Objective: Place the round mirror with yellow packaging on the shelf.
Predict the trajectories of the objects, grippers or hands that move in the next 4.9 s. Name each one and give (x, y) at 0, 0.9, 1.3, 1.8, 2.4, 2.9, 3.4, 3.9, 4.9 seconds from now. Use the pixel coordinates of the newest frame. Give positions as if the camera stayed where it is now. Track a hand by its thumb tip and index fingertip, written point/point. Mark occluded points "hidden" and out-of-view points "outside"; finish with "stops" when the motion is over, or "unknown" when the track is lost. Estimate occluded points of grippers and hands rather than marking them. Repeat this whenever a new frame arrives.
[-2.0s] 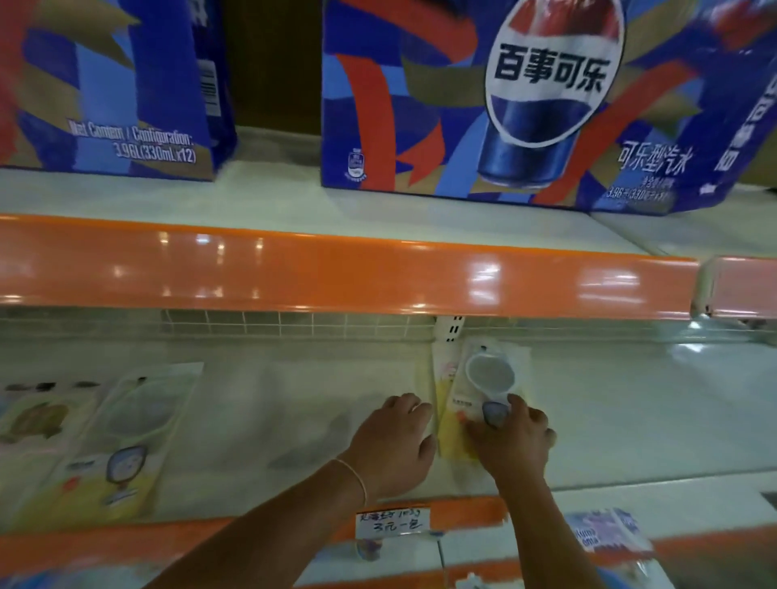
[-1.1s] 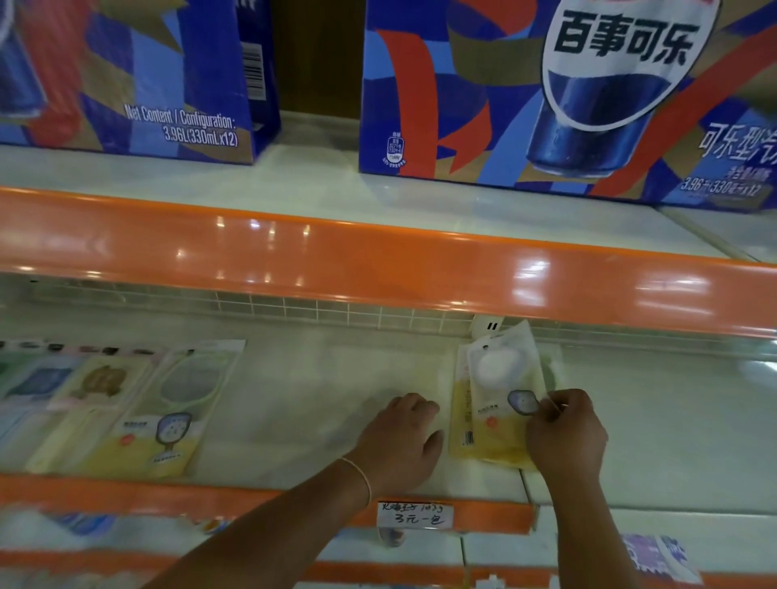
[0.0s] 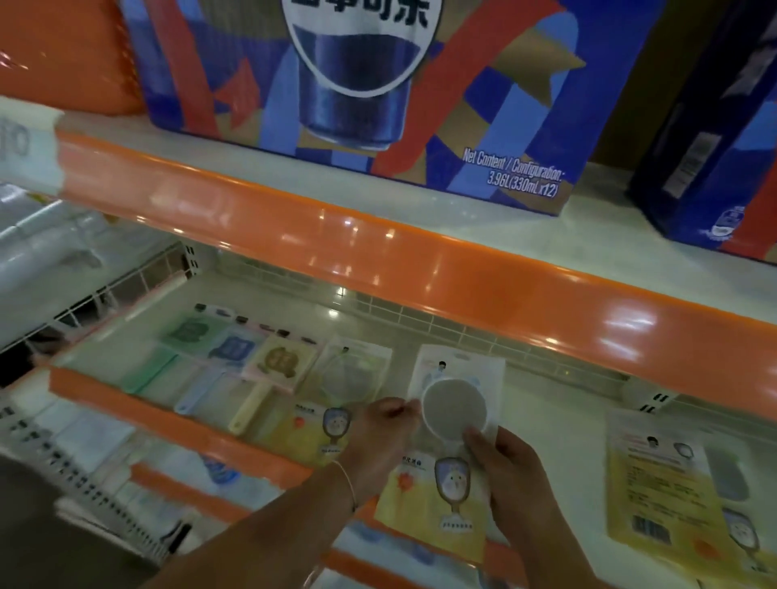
blue round mirror in yellow packaging: (446, 452) (409, 424) (401, 427) (399, 426) (401, 430) (400, 430) (409, 428) stops
pink round mirror in yellow packaging: (663, 488) (663, 488) (663, 488) (663, 488) (663, 488) (663, 488) (663, 488) (666, 492) (499, 454)
left hand: (417, 401)/(415, 427) (350, 445)/(354, 417) (347, 448)/(352, 419) (349, 450)/(351, 419) (350, 452)/(352, 419) (365, 434)/(370, 412) (548, 448)/(538, 433) (653, 500)/(641, 474) (479, 421)/(493, 423)
right hand: (461, 425)/(461, 450) (397, 430)/(415, 403) (382, 433)/(401, 417) (384, 435)/(403, 418) (389, 438)/(405, 424) (414, 425)/(426, 418) (606, 460)/(616, 459) (685, 522)/(716, 489) (532, 477)/(536, 439)

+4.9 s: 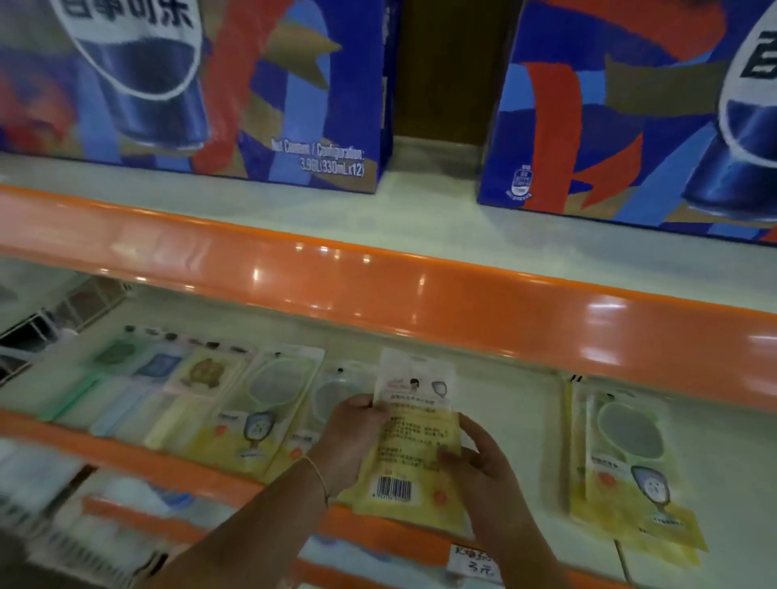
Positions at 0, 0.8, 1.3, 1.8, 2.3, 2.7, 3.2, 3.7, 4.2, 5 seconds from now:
pink round mirror in yellow packaging: (410, 437) (287, 404) (283, 433) (314, 439) (414, 439) (421, 446) (413, 444) (407, 441) stops
left hand: (390, 407)/(403, 407) (270, 376)/(297, 389) (261, 388)/(268, 410) (296, 394)/(287, 414) (348, 443)/(352, 418) (353, 462)/(353, 438) (354, 472)/(357, 440) (357, 473)/(359, 439) (357, 472)/(359, 437) (445, 435)/(440, 418)
right hand: (439, 456)/(446, 418) (307, 377)/(262, 386) (301, 411)/(295, 404) (345, 409)/(334, 416) (443, 415)/(438, 406) (442, 418)/(461, 399) (396, 439)/(417, 408) (389, 442)/(413, 409) (386, 439)/(410, 407) (483, 427)/(510, 410)

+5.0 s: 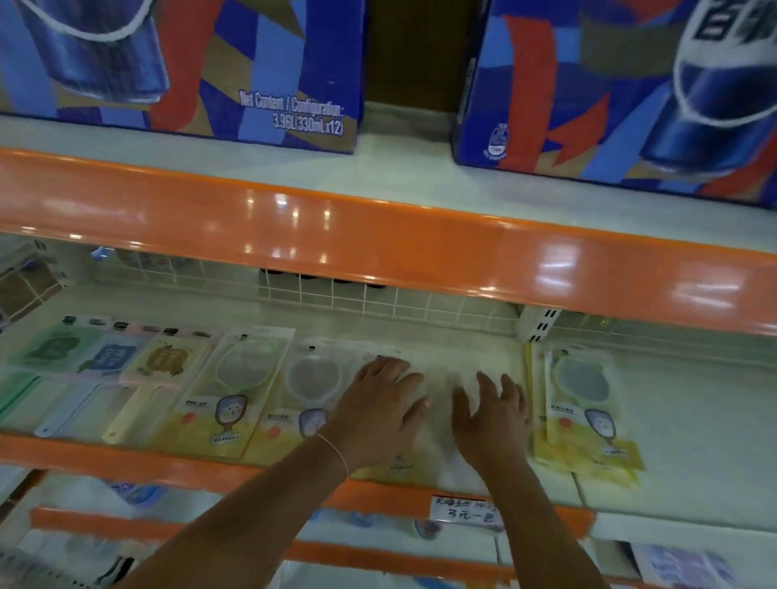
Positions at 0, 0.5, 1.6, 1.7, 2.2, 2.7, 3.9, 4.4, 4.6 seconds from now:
green round mirror in yellow packaging: (589, 407) (588, 406) (513, 391) (501, 394) (445, 425) (321, 445) (249, 388) (240, 391) (236, 389)
left hand: (425, 398)/(418, 383) (522, 436)/(531, 407) (470, 361)/(492, 385) (471, 375)/(487, 387) (429, 411)/(426, 410) (298, 398)/(288, 413) (150, 416)/(159, 389) stops
right hand: (459, 388)/(482, 371) (569, 426)/(620, 421) (540, 429)/(541, 390) (528, 432)/(532, 388) (470, 405)/(457, 426) (336, 417)/(331, 414) (256, 360)/(284, 347) (244, 372)/(279, 364) (235, 377)/(274, 374)

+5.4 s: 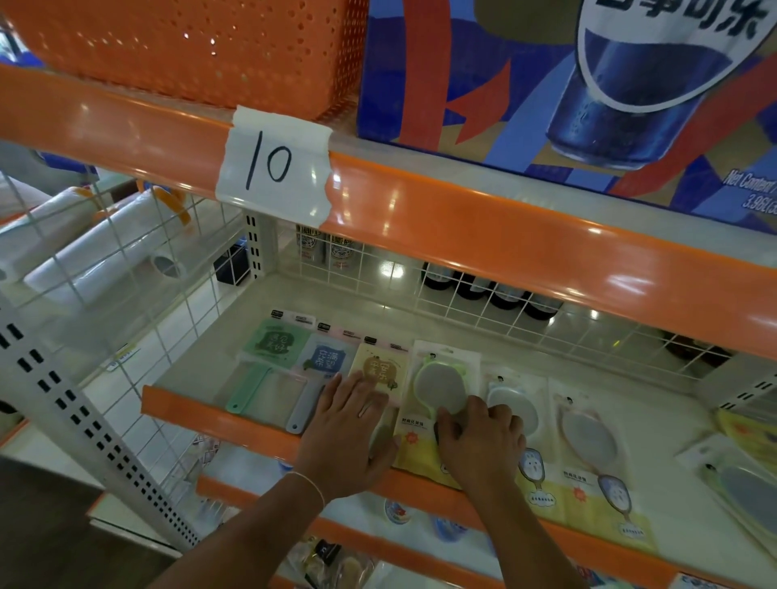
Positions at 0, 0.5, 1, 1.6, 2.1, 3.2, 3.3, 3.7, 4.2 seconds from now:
green round mirror in yellow packaging: (750, 500) (750, 500) (750, 500) (750, 500) (720, 514) (610, 466) (596, 462) (505, 438) (458, 425)
left hand: (394, 434)/(382, 400) (394, 435)/(382, 401) (417, 417)/(406, 392) (672, 495)/(661, 461) (769, 531)/(750, 497) (631, 421)/(632, 443) (610, 414)/(606, 443) (496, 385)/(495, 413) (394, 405)/(396, 381)
right hand: (443, 411)/(470, 412) (429, 414)/(458, 398) (508, 426)/(520, 418) (711, 480)/(720, 473) (770, 517)/outside (697, 445)/(698, 464) (673, 436)/(670, 454) (544, 424)/(548, 403) (481, 407)/(495, 387)

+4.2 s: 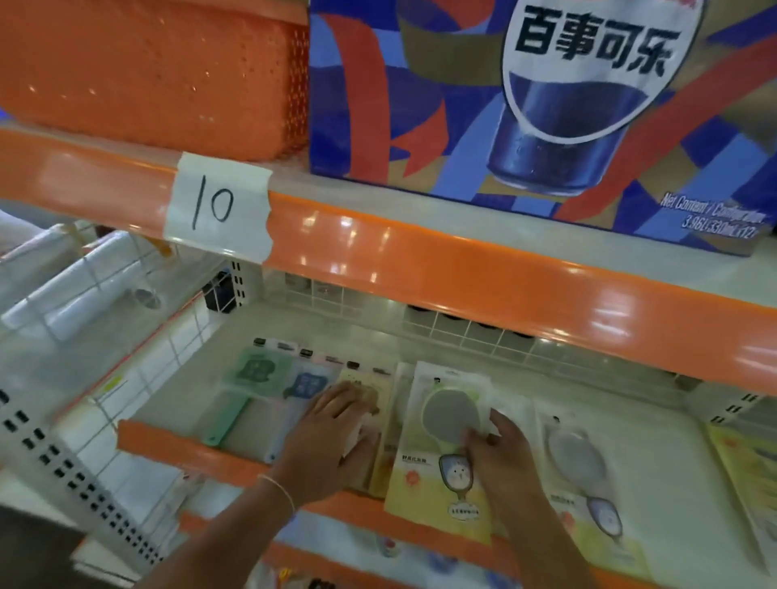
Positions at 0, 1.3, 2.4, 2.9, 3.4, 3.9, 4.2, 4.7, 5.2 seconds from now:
green round mirror in yellow packaging: (444, 449) (422, 439) (420, 438) stops
yellow round mirror in yellow packaging: (753, 492) (753, 492) (753, 492) (753, 492) (753, 492) (757, 507) (748, 507) (768, 510) (686, 520)
left hand: (372, 432)/(376, 407) (373, 456)/(371, 430) (372, 450)/(370, 424) (474, 427)/(459, 422) (668, 472)/(650, 432) (760, 507)/(735, 468) (760, 520)/(736, 483) (738, 518)/(719, 477) (654, 516)/(715, 452)
right hand: (463, 430)/(477, 408) (439, 419)/(452, 418) (450, 438)/(459, 432) (533, 441)/(542, 438) (705, 491)/(717, 470) outside outside outside outside

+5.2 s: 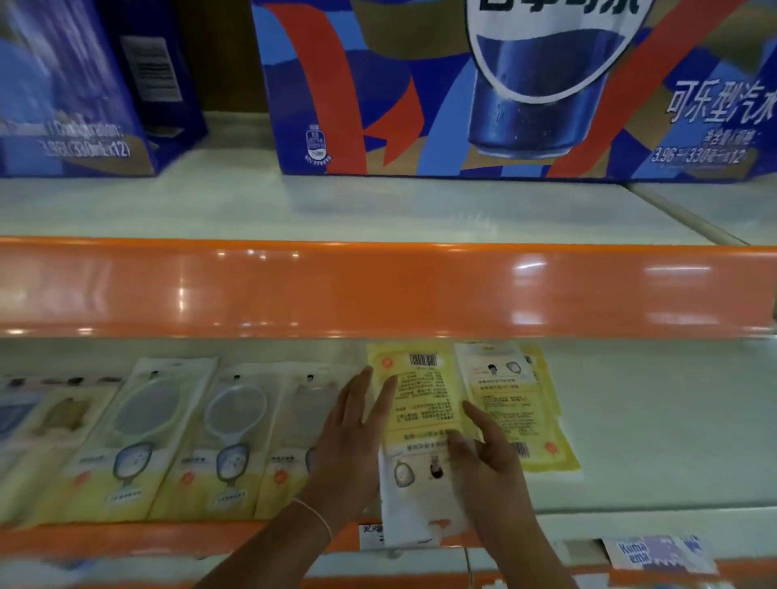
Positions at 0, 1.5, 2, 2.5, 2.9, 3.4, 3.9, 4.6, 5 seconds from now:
yellow round mirror in yellow packaging: (421, 440) (199, 415) (203, 486) (215, 509) (244, 500) (385, 463) (407, 440) (400, 436) (399, 435)
left hand: (360, 449)/(389, 373) (90, 384)/(105, 376) (129, 427)/(142, 448) (139, 464)/(137, 477) (182, 466)/(169, 487) (276, 448)/(280, 447) (314, 480)/(308, 446) stops
right hand: (450, 436)/(455, 405) (182, 426)/(176, 446) (192, 426)/(179, 445) (204, 464)/(190, 459) (203, 476)/(225, 434) (372, 444)/(395, 413) (401, 431)/(431, 397) (366, 450)/(384, 408) (366, 452)/(384, 412)

